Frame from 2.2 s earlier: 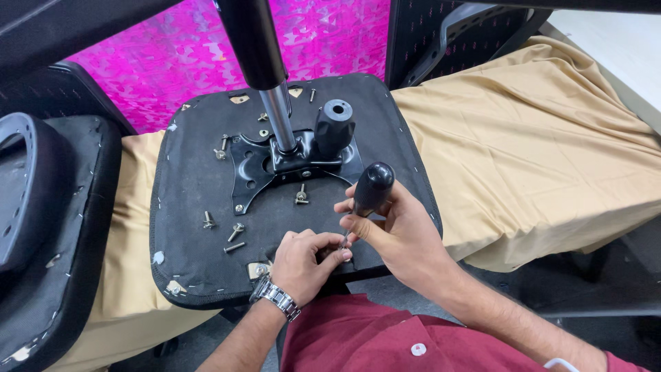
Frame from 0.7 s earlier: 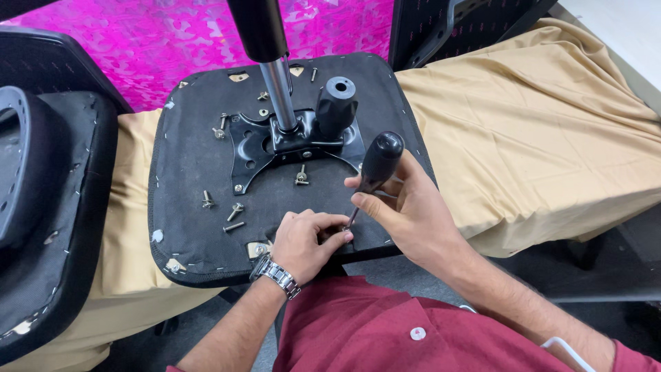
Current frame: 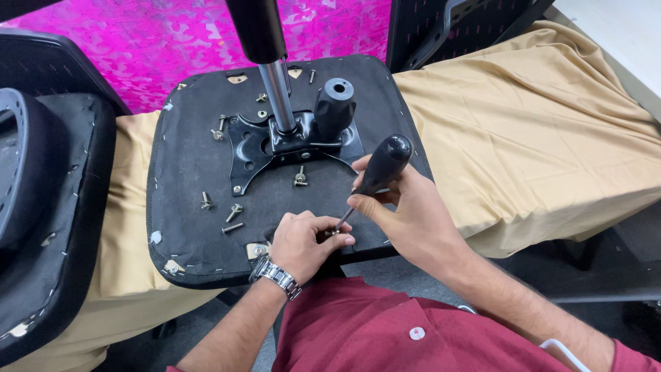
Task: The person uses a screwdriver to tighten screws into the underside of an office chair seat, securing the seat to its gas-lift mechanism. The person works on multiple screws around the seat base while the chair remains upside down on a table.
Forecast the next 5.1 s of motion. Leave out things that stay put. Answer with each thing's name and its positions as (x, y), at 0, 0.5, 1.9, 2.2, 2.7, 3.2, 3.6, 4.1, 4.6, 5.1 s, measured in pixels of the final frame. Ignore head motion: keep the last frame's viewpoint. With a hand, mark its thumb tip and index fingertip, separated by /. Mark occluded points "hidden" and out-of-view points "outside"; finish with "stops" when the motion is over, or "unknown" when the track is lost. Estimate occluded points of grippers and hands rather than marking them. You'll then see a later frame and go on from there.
black-handled screwdriver: (377, 177) (374, 176) (357, 178) (365, 176) (368, 174) (390, 158) (392, 178) (352, 201) (336, 178) (345, 186)
silver screw: (335, 232) (338, 229) (331, 233) (328, 232) (327, 234) (321, 218) (320, 219) (316, 212) (292, 170) (309, 187)
left hand: (353, 240)/(346, 230) (349, 235)/(346, 226) (347, 237)/(338, 230) (346, 236)/(345, 228) (350, 242)/(340, 233) (333, 219)/(333, 214) (323, 207)/(326, 202) (313, 207)/(314, 200) (263, 230)/(265, 226) (249, 250)/(253, 236)
right hand: (353, 203)/(358, 168) (352, 204)/(355, 159) (334, 209)/(336, 182) (336, 207)/(342, 188) (341, 205)/(342, 175) (355, 184)/(354, 151) (364, 179)/(363, 178) (329, 213)/(325, 215) (318, 183)/(318, 191) (332, 181)/(327, 195)

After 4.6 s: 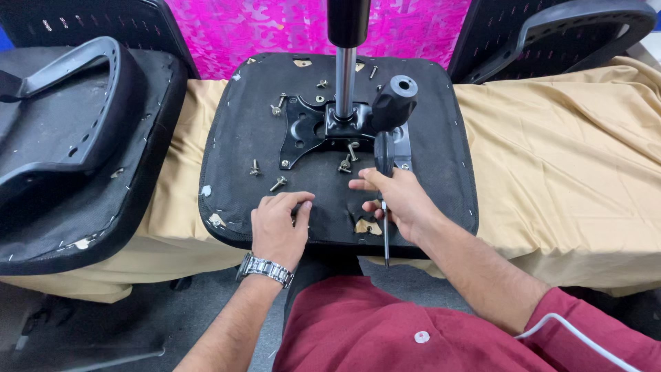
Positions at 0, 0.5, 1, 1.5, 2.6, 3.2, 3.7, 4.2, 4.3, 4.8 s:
black-handled screwdriver: (384, 170) (390, 180) (394, 179) (403, 186) (348, 168) (344, 172) (338, 176) (341, 177) (341, 178) (322, 169)
silver screw: (352, 151) (365, 170) (365, 170) (365, 170) hidden hidden hidden hidden hidden hidden
left hand: (307, 204)/(309, 200) (289, 219)/(296, 207) (296, 222)/(296, 212) (298, 222)/(297, 211) (292, 223)/(290, 211) (296, 222)/(293, 210) (295, 221)/(293, 211) (295, 221)/(292, 210) (295, 221)/(292, 210) (300, 216)/(295, 203)
right hand: (367, 171)/(363, 179) (380, 173)/(370, 186) (384, 172)/(375, 182) (398, 173)/(386, 184) (328, 173)/(323, 176) (320, 181)/(319, 180) (311, 191)/(316, 186) (314, 193)/(317, 188) (313, 192)/(315, 186) (299, 197)/(311, 175)

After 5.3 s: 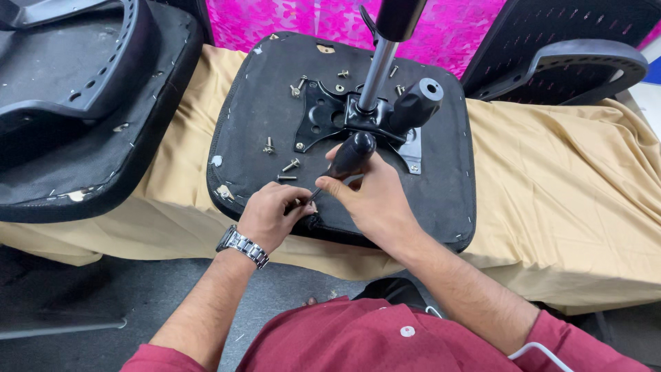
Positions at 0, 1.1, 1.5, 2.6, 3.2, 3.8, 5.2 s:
black-handled screwdriver: (347, 161) (345, 163) (343, 164) (345, 161) (345, 163) (349, 162) (353, 173)
right hand: (323, 185)/(334, 160) (315, 187)/(331, 168) (313, 190)/(322, 170) (312, 192)/(326, 173) (321, 193)/(323, 165) (324, 191)/(331, 164) (322, 197)/(333, 174)

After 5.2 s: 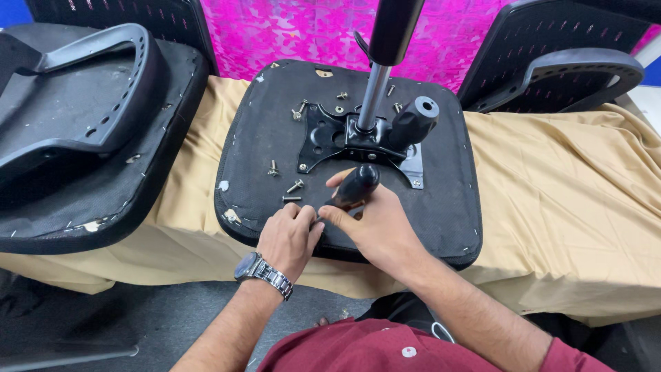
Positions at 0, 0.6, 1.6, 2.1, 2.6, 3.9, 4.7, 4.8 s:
black-handled screwdriver: (352, 190) (347, 189) (350, 192) (360, 191) (357, 198) (409, 176) (401, 216) (409, 212)
silver screw: hidden hidden hidden hidden hidden hidden (374, 222) (381, 204)
left hand: (322, 225)/(310, 222) (324, 221)/(309, 217) (324, 219)/(307, 220) (323, 221)/(310, 217) (319, 222)/(306, 216) (319, 207)/(315, 214) (373, 215)/(370, 212) (364, 213)/(364, 213)
right hand: (324, 215)/(334, 191) (317, 217)/(332, 197) (321, 216)/(329, 197) (325, 208)/(333, 200) (321, 218)/(334, 209) (382, 177)/(384, 184) (384, 210)/(383, 219) (390, 202)/(389, 212)

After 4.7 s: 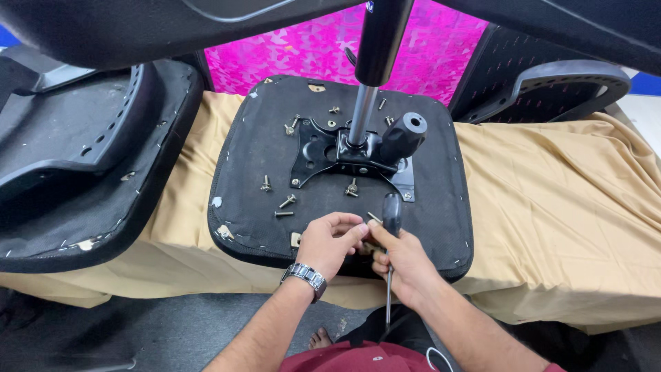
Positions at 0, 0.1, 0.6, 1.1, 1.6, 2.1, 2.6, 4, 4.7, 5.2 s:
black-handled screwdriver: (391, 227) (400, 223) (405, 219) (350, 209) (267, 186) (245, 179) (228, 190) (232, 176) (229, 179) (235, 187)
silver screw: (365, 234) (372, 216) (360, 198) stops
left hand: (363, 227)/(361, 224) (355, 225)/(355, 224) (316, 236)/(320, 231) (243, 240)/(236, 234) (227, 233)/(221, 226) (232, 231)/(226, 221) (237, 232)/(226, 225) stops
right hand: (375, 222)/(374, 231) (381, 214)/(380, 223) (386, 211)/(384, 210) (333, 200)/(325, 221) (241, 201)/(247, 195) (231, 203)/(238, 182) (213, 219)/(216, 201) (222, 205)/(226, 181) (220, 207)/(222, 181) (223, 213)/(222, 188)

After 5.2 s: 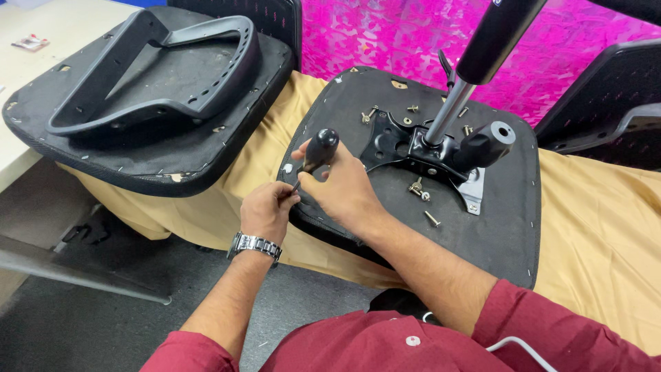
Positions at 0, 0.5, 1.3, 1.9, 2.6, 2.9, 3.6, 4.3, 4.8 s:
right hand: (301, 175)/(306, 152) (291, 176)/(305, 158) (296, 171)/(313, 154) (308, 166)/(317, 138) (295, 175)/(306, 155) (292, 179)/(308, 165) (301, 170)/(311, 149) stops

